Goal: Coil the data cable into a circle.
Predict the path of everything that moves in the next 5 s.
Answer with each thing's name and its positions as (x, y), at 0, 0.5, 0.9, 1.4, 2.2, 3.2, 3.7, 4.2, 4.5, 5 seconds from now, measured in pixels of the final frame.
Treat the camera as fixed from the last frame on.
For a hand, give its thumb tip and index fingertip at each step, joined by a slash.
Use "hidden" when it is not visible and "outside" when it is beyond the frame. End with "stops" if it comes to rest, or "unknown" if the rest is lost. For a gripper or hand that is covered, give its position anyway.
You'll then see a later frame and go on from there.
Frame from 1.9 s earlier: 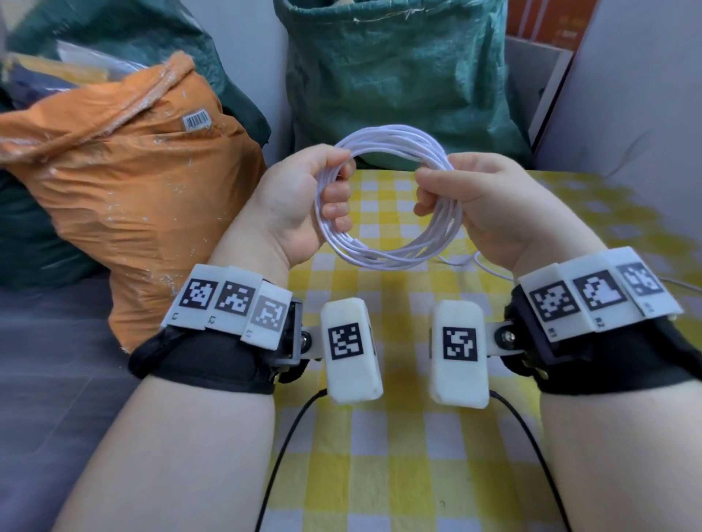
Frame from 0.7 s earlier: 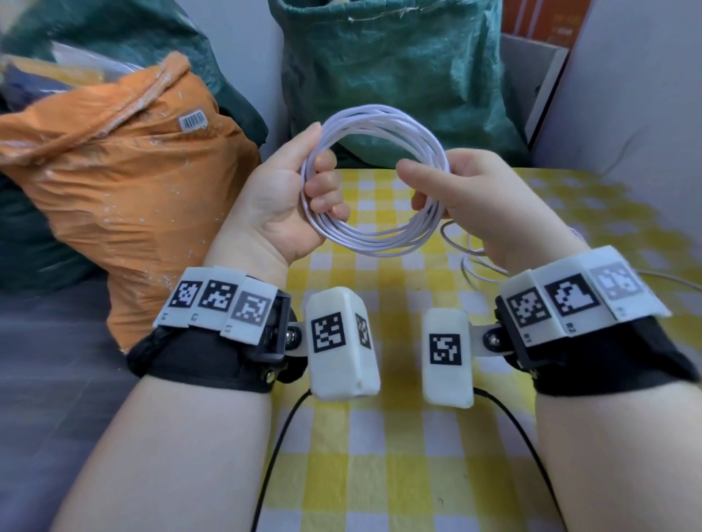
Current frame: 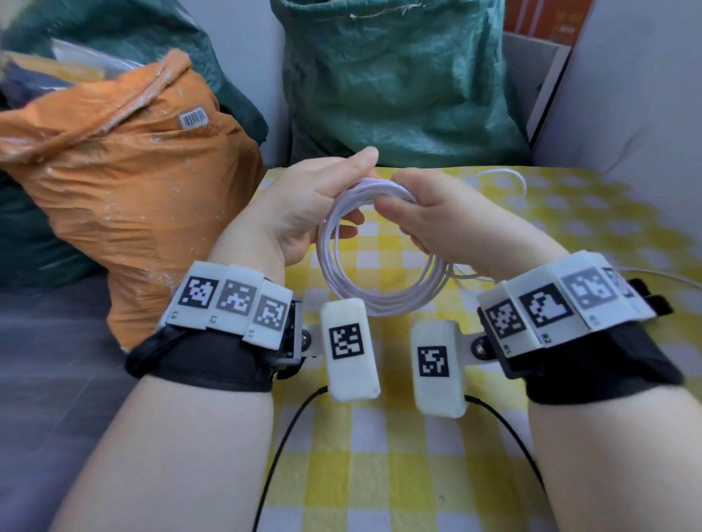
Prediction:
white data cable: (384, 247) (383, 225) (378, 190) (388, 182) (379, 246) (370, 167) (391, 198) (385, 225) (377, 198) (364, 172)
left hand: (374, 154)/(382, 187) (374, 142)/(341, 185) (333, 112)/(313, 166) (341, 138)/(326, 184) (401, 172)/(386, 210) (296, 95)/(315, 152) (336, 147)/(362, 189) (371, 158)/(360, 198) (329, 109)/(317, 174) (301, 108)/(296, 168)
right hand: (373, 195)/(394, 216) (379, 194)/(401, 201) (396, 186)/(416, 202) (416, 145)/(426, 159) (364, 201)/(377, 210) (395, 177)/(400, 194) (407, 163)/(418, 165) (386, 185)/(387, 184) (389, 185)/(403, 193) (398, 171)/(397, 180)

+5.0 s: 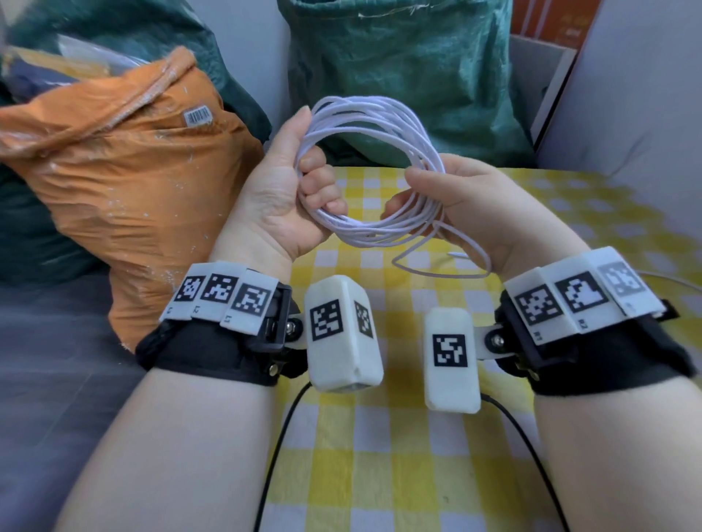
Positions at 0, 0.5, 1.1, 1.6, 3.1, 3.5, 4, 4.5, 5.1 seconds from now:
white data cable: (371, 172) (379, 232) (356, 228) (305, 204) (367, 205) (374, 176) (375, 175) (384, 177) (398, 249)
left hand: (309, 107)/(304, 167) (366, 168)/(369, 169) (360, 151)/(333, 186) (286, 128)/(274, 170) (342, 114)/(329, 168) (310, 91)/(317, 150) (309, 91)/(321, 148) (316, 114)/(328, 164) (430, 190)/(426, 195)
right hand: (405, 172)/(404, 180) (398, 193)/(406, 211) (387, 182)/(400, 199) (431, 174)/(440, 180) (376, 168)/(379, 176) (393, 204)/(395, 216) (392, 187)/(384, 204) (407, 159)/(404, 167) (379, 216)/(391, 230)

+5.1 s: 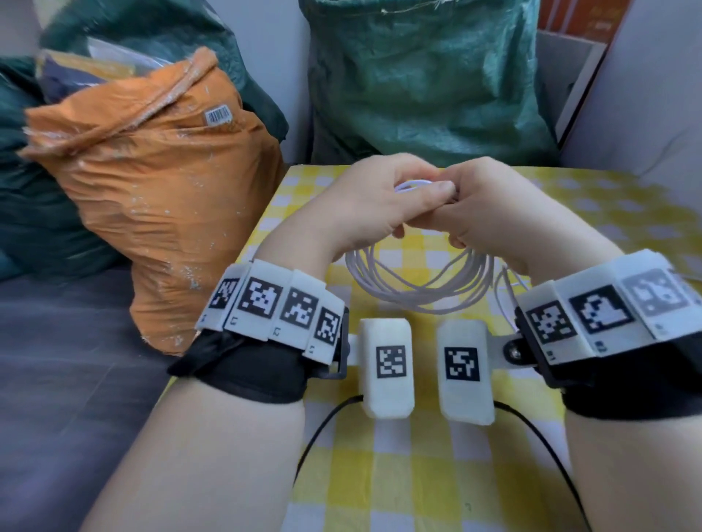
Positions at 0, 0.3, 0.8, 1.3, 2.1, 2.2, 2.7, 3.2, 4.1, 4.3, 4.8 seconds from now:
white data cable: (420, 248) (425, 246) (420, 177) (430, 188) (433, 197) (433, 199) (433, 202) (439, 217) (424, 231) (414, 199) (422, 194)
left hand: (455, 188)/(450, 194) (448, 177)/(406, 220) (367, 100)/(372, 165) (395, 137)/(394, 171) (385, 134)/(392, 179) (388, 133)/(390, 181) (400, 140)/(406, 170) (414, 213)/(409, 201) (423, 175)/(406, 197) (395, 148)/(377, 170) (394, 169)/(390, 185)
right hand: (401, 214)/(412, 229) (396, 218)/(444, 220) (433, 162)/(445, 183) (454, 119)/(457, 169) (478, 107)/(450, 167) (474, 111)/(452, 170) (476, 116)/(461, 169) (452, 128)/(461, 170) (408, 159)/(431, 176) (421, 173)/(438, 189) (442, 148)/(460, 169)

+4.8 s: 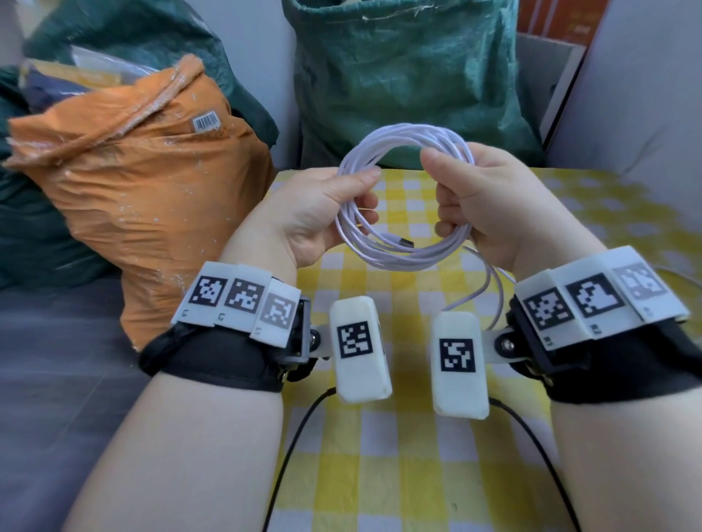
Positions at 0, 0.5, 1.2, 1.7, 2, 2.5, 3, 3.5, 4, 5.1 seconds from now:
white data cable: (405, 197) (400, 243) (396, 226) (390, 185) (395, 194) (411, 222) (407, 231) (348, 115) hidden hidden
left hand: (377, 174)/(373, 189) (383, 218)/(400, 191) (404, 158)/(375, 191) (348, 112)/(343, 148) (355, 126)/(359, 167) (400, 190)/(433, 158) (453, 164)/(418, 180) unknown
right hand: (422, 152)/(440, 172) (380, 202)/(400, 204) (388, 199)/(410, 180) (406, 173)/(414, 193) (415, 161)/(420, 173) (405, 177)/(424, 184) (409, 175)/(448, 158) outside unknown

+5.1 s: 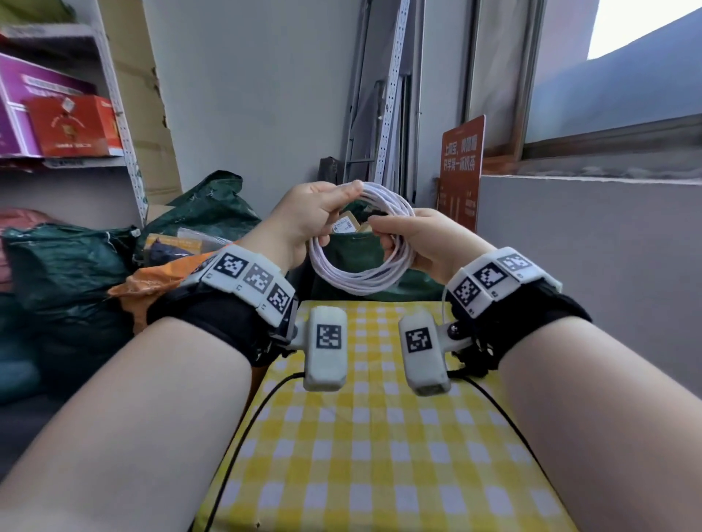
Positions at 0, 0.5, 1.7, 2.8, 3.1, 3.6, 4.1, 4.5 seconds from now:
white data cable: (362, 238) (363, 263) (358, 258) (351, 264) (355, 257) (364, 278) (357, 293) (372, 282)
left hand: (360, 184)/(342, 204) (346, 220)/(340, 243) (331, 243)/(333, 244) (345, 216)/(323, 243) (334, 214)/(317, 248) (348, 263)/(343, 273) (350, 255)/(341, 267) (390, 294)/(378, 301)
right hand: (368, 226)/(376, 235) (378, 254)/(372, 254) (374, 253)/(375, 263) (368, 269)/(370, 275) (376, 245)/(378, 256) (377, 251)/(387, 256) (364, 263)/(362, 271) (374, 255)/(367, 266)

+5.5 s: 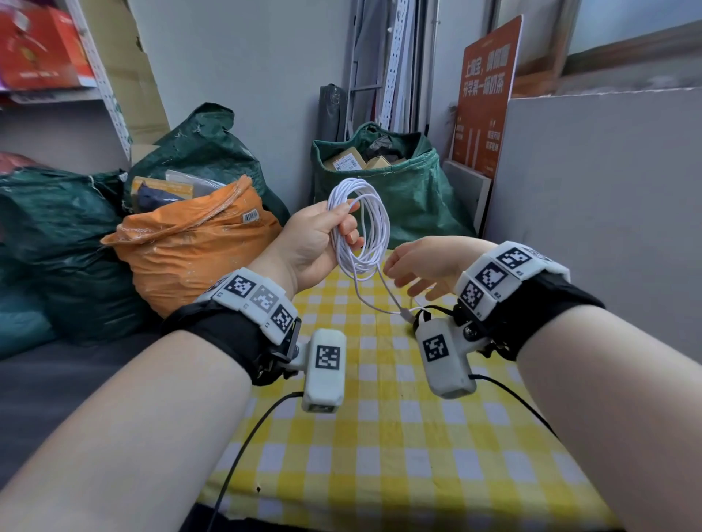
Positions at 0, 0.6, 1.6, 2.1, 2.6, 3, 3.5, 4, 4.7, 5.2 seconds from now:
white data cable: (359, 229) (371, 236) (354, 250) (358, 265) (371, 275) (366, 258) (351, 208) (311, 225) (337, 267) (334, 246)
left hand: (345, 206)/(357, 210) (359, 212)/(369, 216) (347, 216)/(354, 221) (359, 225)/(365, 236) (374, 223)/(376, 245) (360, 206)/(358, 225) (313, 153)/(321, 182) (285, 165)/(285, 201) (342, 205)/(347, 246) (326, 208)/(330, 223)
right hand: (388, 275)/(384, 281) (366, 250)/(372, 263) (361, 238)/(365, 242) (364, 252)/(365, 243) (401, 227)/(409, 224) (392, 231)/(400, 232) (356, 283)/(352, 292) (420, 240)/(432, 258) (370, 214)/(353, 218) (338, 254)/(342, 267)

